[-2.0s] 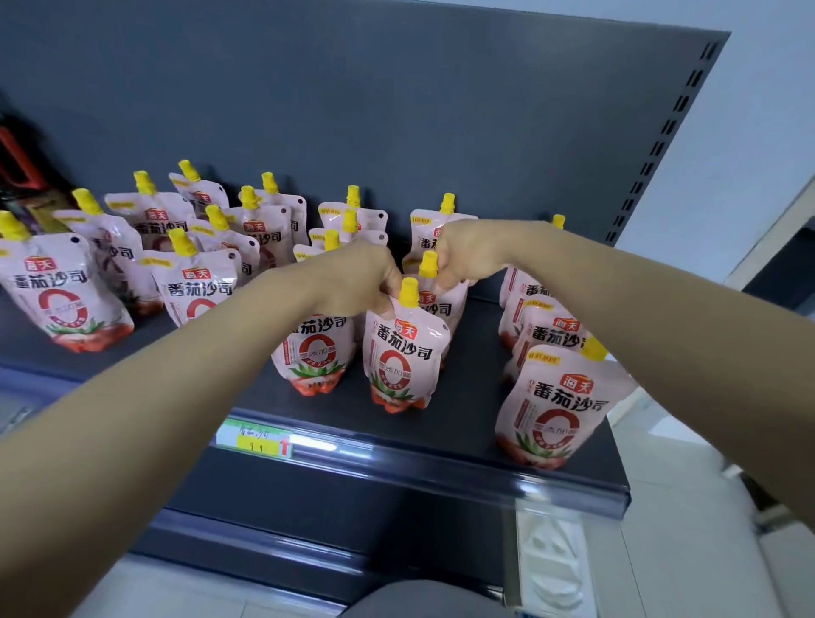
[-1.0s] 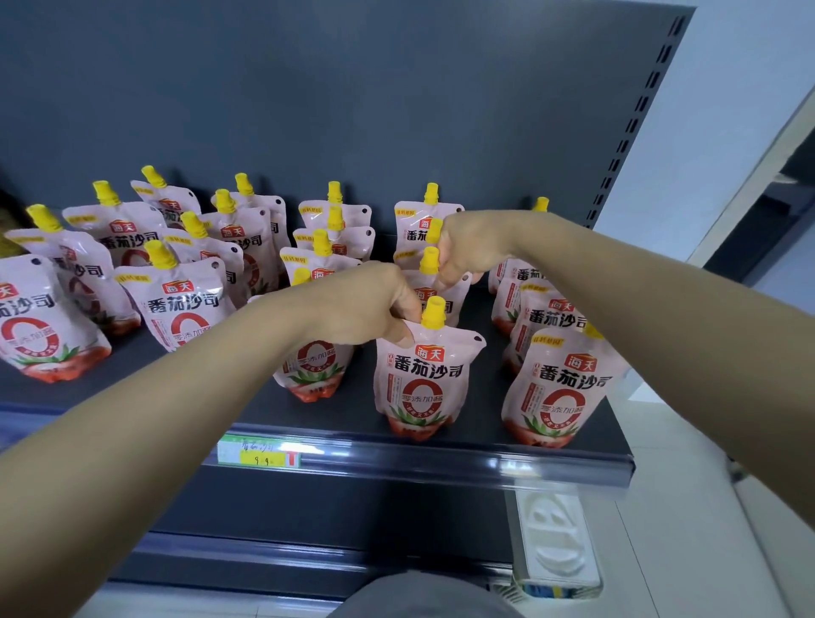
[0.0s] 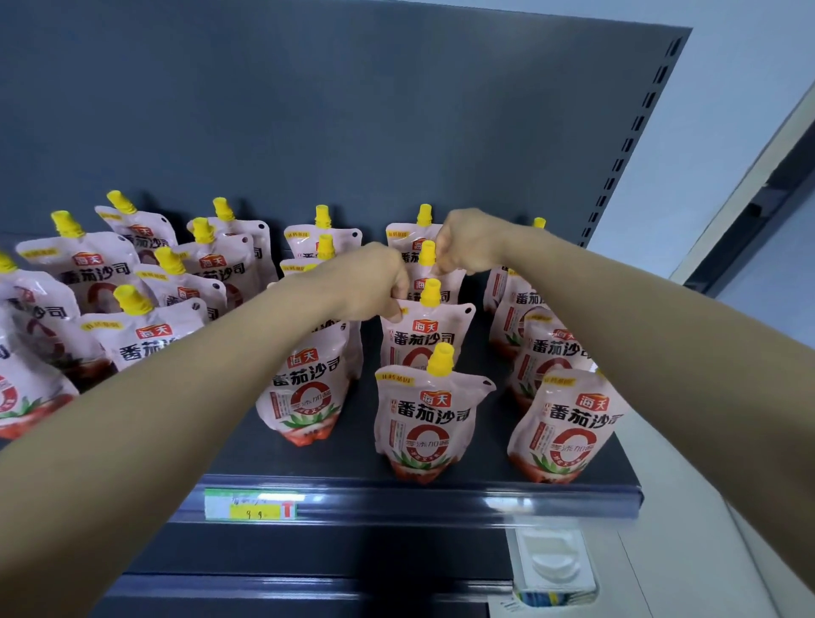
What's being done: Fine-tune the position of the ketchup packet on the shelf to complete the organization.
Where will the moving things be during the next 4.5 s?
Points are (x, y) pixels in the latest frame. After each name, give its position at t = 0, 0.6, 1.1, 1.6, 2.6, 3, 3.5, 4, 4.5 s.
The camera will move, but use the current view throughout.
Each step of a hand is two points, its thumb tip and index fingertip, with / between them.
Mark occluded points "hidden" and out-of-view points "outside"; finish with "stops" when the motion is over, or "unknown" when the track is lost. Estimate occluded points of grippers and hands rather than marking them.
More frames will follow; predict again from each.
pink ketchup pouch: (414, 242) (414, 242) (414, 242) (414, 242) (436, 245) (438, 244) (421, 246) stops
pink ketchup pouch: (306, 386) (306, 386) (306, 386) (306, 386) (306, 386) (306, 386) (306, 386) (306, 386) (286, 403)
pink ketchup pouch: (330, 311) (330, 311) (330, 311) (330, 311) (330, 311) (330, 311) (330, 311) (329, 321) (291, 320)
left hand: (401, 315)/(384, 312) (404, 307)/(391, 305) (408, 320)/(394, 309) (366, 265)/(400, 282) (403, 276)/(391, 266) (404, 274)/(394, 267) (373, 220)/(384, 213) (305, 328)/(303, 308) (254, 381)/(224, 387)
right hand: (435, 271)/(447, 270) (443, 270)/(446, 267) (467, 264)/(454, 266) (482, 236)/(463, 246) (453, 234)/(459, 238) (455, 219)/(467, 230) (432, 198)/(437, 204) (320, 294)/(333, 285) (309, 314)/(327, 295)

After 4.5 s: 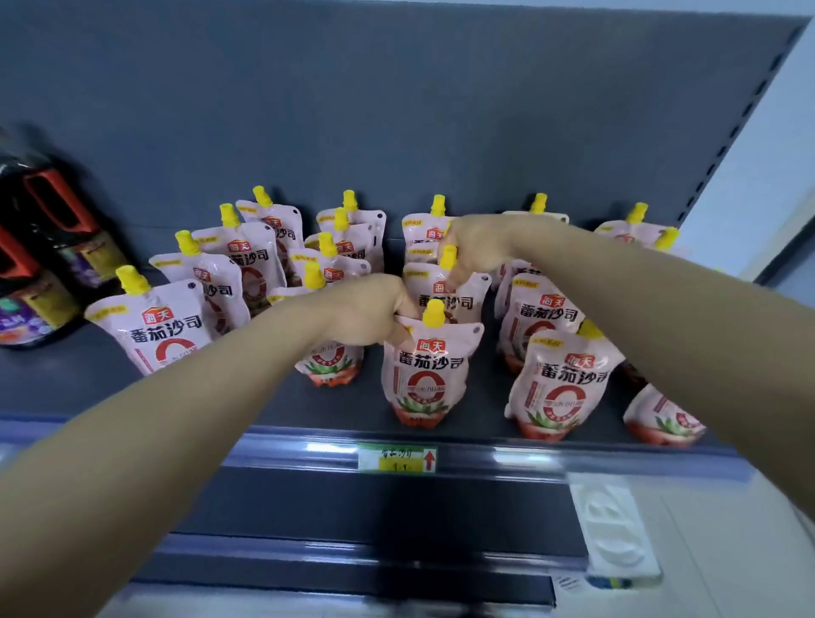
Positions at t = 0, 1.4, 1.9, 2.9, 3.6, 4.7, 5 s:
pink ketchup pouch: (446, 293) (430, 315) stops
pink ketchup pouch: (430, 255) (430, 255) (440, 269) (437, 265) (433, 272) stops
pink ketchup pouch: (429, 229) (429, 229) (438, 226) (447, 224) (427, 223) stops
pink ketchup pouch: (325, 347) (325, 347) (325, 347) (325, 347) (325, 347) (307, 360) (292, 371)
pink ketchup pouch: (331, 270) (331, 270) (331, 270) (331, 270) (331, 270) (319, 282) (310, 286)
left hand: (414, 346)/(400, 348) (415, 239)/(422, 222) (417, 254)/(414, 250) (422, 254)/(408, 240) (394, 210)/(404, 207) (281, 330)/(257, 334) (266, 340)/(259, 344)
right hand: (445, 291)/(464, 274) (461, 194)/(476, 202) (451, 220)/(463, 219) (473, 211)/(468, 216) (451, 180)/(444, 184) (337, 268)/(345, 258) (324, 273)/(336, 263)

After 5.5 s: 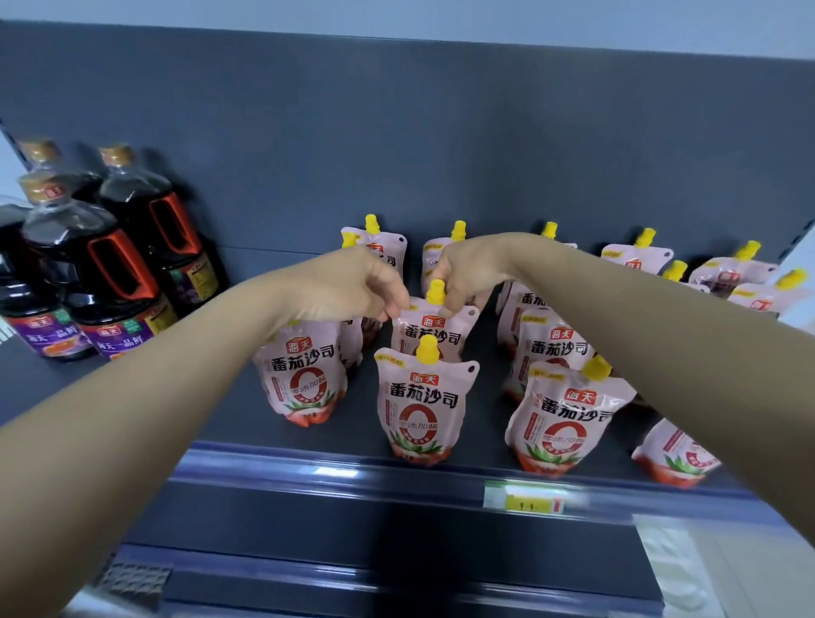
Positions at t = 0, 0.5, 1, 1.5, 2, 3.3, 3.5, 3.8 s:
pink ketchup pouch: (446, 278) (451, 280) (448, 290) (433, 296) stops
pink ketchup pouch: (442, 252) (442, 252) (463, 252) (450, 261) stops
left hand: (372, 307)/(409, 312) (400, 256)/(417, 251) (429, 272)/(422, 264) (415, 277)/(405, 265) (423, 276)/(407, 263) (415, 257)/(425, 259) (387, 222)/(399, 218) (330, 264)/(306, 277)
right hand: (445, 317)/(443, 310) (474, 242)/(480, 237) (464, 254)/(473, 255) (452, 253)/(458, 253) (473, 234)/(466, 236) (456, 227)/(469, 227) (426, 215)/(434, 222) (345, 273)/(346, 270)

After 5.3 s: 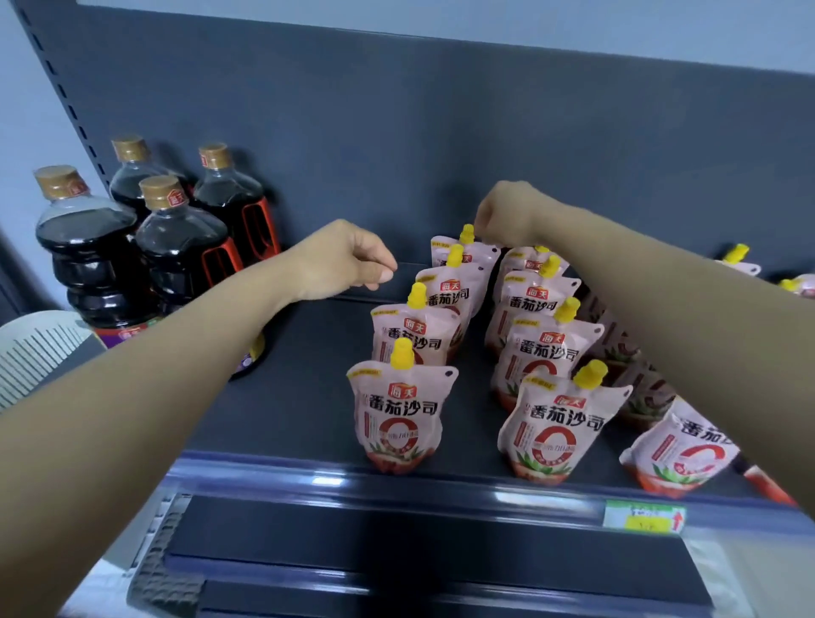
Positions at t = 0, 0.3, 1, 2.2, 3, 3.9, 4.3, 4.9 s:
pink ketchup pouch: (450, 291) (448, 295) (408, 294) (419, 286) stops
pink ketchup pouch: (467, 257) (467, 257) (436, 259) stops
left hand: (388, 275)/(394, 273) (430, 274)/(429, 259) (393, 273)/(388, 272) (389, 267)/(396, 263) (387, 385)/(387, 383) (391, 308)/(399, 293) (403, 309)/(411, 305) (552, 385)/(554, 357)
right hand: (490, 223)/(486, 235) (487, 238)/(487, 223) (431, 235)/(427, 231) (449, 223)/(440, 215) (420, 317)/(443, 311) (507, 292)/(500, 278) (564, 321)/(548, 302) (582, 389)/(582, 373)

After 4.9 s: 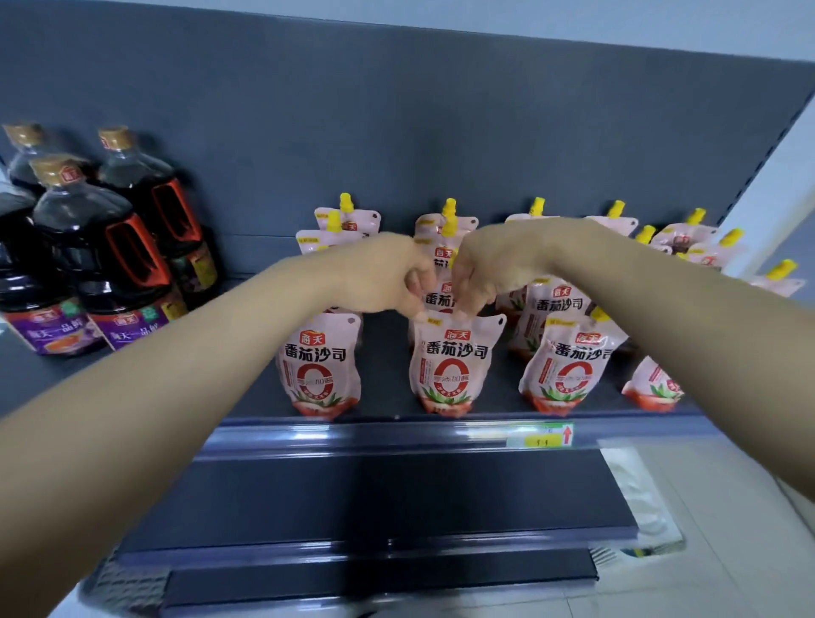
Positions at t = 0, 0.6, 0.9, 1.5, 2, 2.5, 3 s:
left hand: (428, 315)/(434, 293) (441, 293)/(448, 290) (488, 271)/(497, 261) (488, 271)/(481, 274) (429, 233)/(433, 225) (424, 241)/(422, 243) (423, 241)/(419, 246)
right hand: (454, 316)/(462, 307) (523, 289)/(522, 284) (575, 296)/(572, 286) (559, 290)/(554, 295) (522, 210)/(515, 205) (446, 211)/(446, 214) (445, 204)/(441, 190)

